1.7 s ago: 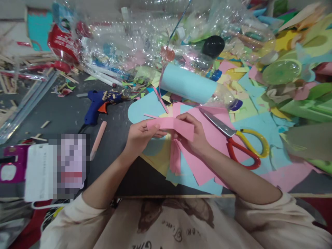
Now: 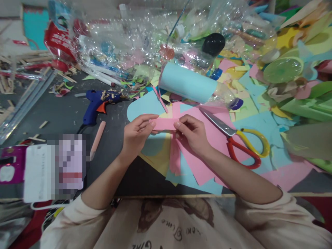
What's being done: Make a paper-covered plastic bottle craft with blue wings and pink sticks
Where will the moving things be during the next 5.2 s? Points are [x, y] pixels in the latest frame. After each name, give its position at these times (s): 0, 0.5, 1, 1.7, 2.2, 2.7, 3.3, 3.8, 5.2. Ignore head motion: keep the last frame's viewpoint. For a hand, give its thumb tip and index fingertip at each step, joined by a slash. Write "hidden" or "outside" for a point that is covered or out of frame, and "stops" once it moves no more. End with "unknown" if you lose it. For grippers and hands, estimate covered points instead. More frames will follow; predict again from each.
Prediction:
pink paper strip: [165, 124] [167, 126] [164, 124] [165, 124] [173, 138] [168, 132] [165, 141] [167, 138] [166, 142]
left hand: [158, 122]/[158, 117] [159, 123]/[160, 119] [156, 121]/[157, 118] [157, 122]/[155, 117] [163, 133]/[164, 134] [168, 134]/[163, 134] [173, 137]/[173, 144] [177, 139]/[171, 150] [174, 138]/[177, 148]
right hand: [173, 123]/[178, 130] [177, 121]/[179, 129] [175, 122]/[176, 130] [174, 122]/[177, 132] [173, 128]/[168, 139] [170, 129]/[174, 132] [170, 131]/[173, 135] [170, 131]/[174, 135] [170, 128]/[172, 135]

